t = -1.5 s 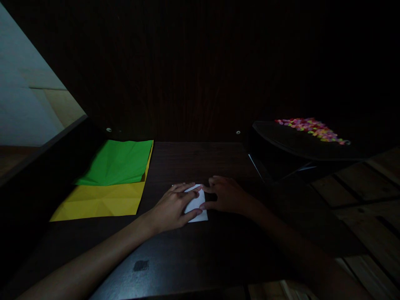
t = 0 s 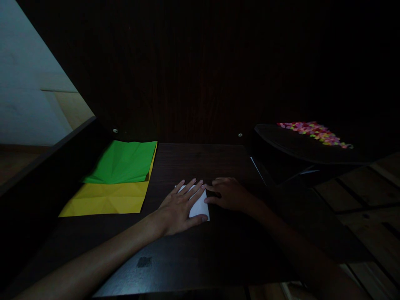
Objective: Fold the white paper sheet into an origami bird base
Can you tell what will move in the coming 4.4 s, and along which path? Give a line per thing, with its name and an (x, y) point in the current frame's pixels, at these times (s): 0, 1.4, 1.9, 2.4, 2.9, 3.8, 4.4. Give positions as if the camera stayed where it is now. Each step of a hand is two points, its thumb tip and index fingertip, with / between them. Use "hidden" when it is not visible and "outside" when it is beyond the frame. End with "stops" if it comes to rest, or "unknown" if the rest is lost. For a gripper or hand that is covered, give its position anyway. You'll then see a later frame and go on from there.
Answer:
folded white paper: (193, 203) (193, 204) (192, 203) (192, 203) (189, 193) (195, 199) (194, 198)
left hand: (206, 221)/(207, 189) (211, 231)/(209, 190) (202, 226)/(211, 195) (198, 232)/(209, 195) (195, 212)/(199, 206) (185, 183)/(186, 182) (186, 183)/(187, 184)
right hand: (205, 200)/(204, 190) (200, 221)/(207, 211) (203, 223)/(204, 215) (215, 227)/(205, 211) (212, 207)/(204, 195) (203, 188)/(206, 193) (205, 183)/(212, 192)

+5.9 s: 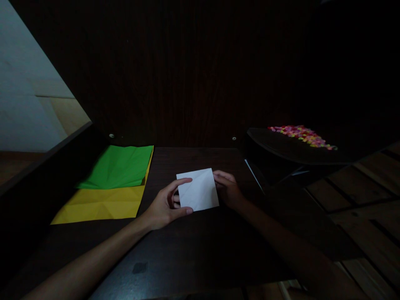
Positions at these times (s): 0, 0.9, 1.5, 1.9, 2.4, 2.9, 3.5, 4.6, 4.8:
folded white paper: (198, 190) (193, 196) (192, 198) (192, 197) (182, 184) (183, 182) (188, 183) stops
left hand: (193, 212)/(191, 182) (195, 212)/(198, 204) (195, 213)/(198, 206) (195, 212)/(197, 203) (191, 197)/(189, 187) (192, 203)/(189, 186) (189, 193)/(184, 172) (188, 193)/(186, 182) (182, 185)/(182, 176)
right hand: (211, 176)/(210, 179) (207, 178)/(204, 183) (207, 180)/(207, 186) (206, 177)/(207, 186) (200, 186)/(205, 197) (203, 183)/(206, 194) (201, 188)/(202, 185) (202, 181)/(200, 181) (203, 180)/(203, 178)

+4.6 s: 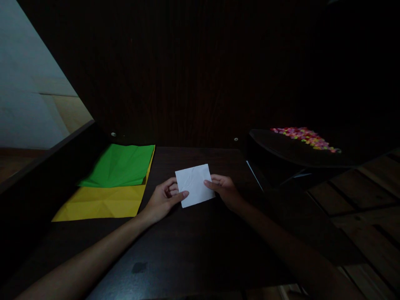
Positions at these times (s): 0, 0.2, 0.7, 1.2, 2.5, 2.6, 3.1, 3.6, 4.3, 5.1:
folded white paper: (195, 185) (193, 183) (189, 201) (192, 198) stops
left hand: (190, 194)/(187, 182) (183, 185)/(183, 176) (183, 190)/(185, 180) (193, 216)/(199, 195) (195, 220)/(198, 187) (194, 220)/(198, 189) (191, 219)/(202, 196) (195, 216)/(201, 195) (194, 217)/(200, 197) (193, 215)/(201, 204)
right hand: (204, 181)/(201, 182) (205, 181)/(204, 178) (200, 197)/(196, 192) (202, 195)/(194, 191) (198, 194)/(196, 186) (197, 194)/(196, 187) (196, 194)/(194, 190) (199, 193)/(194, 190) (199, 193)/(197, 193) (204, 186)/(201, 188)

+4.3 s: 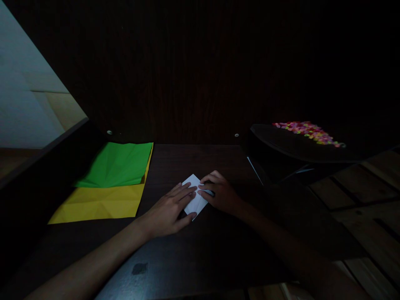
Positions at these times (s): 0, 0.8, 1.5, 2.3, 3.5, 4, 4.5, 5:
left hand: (195, 216)/(200, 195) (194, 214)/(201, 202) (192, 212)/(200, 203) (184, 205)/(195, 205) (191, 203)/(194, 199) (191, 205)/(195, 197) (192, 206)/(195, 200) (194, 210)/(197, 200)
right hand: (199, 191)/(198, 191) (204, 184)/(201, 185) (202, 192)/(195, 188) (202, 194)/(196, 177) (200, 207)/(199, 201) (199, 204)/(199, 199) (201, 194)/(198, 192) (201, 188)/(200, 188)

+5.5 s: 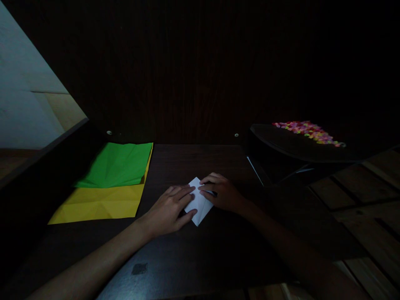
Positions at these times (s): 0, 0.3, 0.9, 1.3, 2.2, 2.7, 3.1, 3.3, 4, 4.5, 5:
left hand: (195, 213)/(199, 198) (193, 207)/(196, 196) (187, 194)/(189, 188) (188, 189)/(189, 190) (186, 188)/(188, 190) (187, 188)/(189, 191) (185, 190)/(187, 191) (187, 189)/(188, 190) (180, 213)/(191, 217) (193, 232)/(198, 205) (196, 217)/(192, 219)
right hand: (201, 192)/(197, 192) (199, 204)/(194, 191) (196, 211)/(190, 191) (196, 210)/(189, 191) (195, 210)/(189, 193) (195, 210)/(191, 197) (196, 207)/(191, 198) (196, 211)/(190, 196) (198, 217)/(189, 183) (202, 208)/(198, 201) (200, 206)/(201, 206)

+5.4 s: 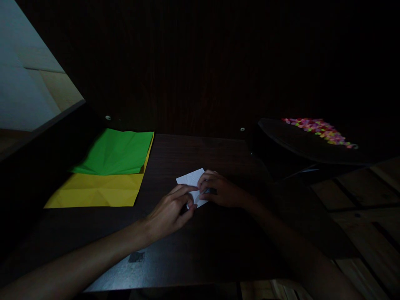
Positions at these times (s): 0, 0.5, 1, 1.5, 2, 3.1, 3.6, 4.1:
right hand: (200, 199)/(200, 197) (196, 204)/(200, 196) (194, 201)/(199, 195) (195, 200)/(198, 195) (195, 199)/(193, 192) (196, 200)/(195, 193) stops

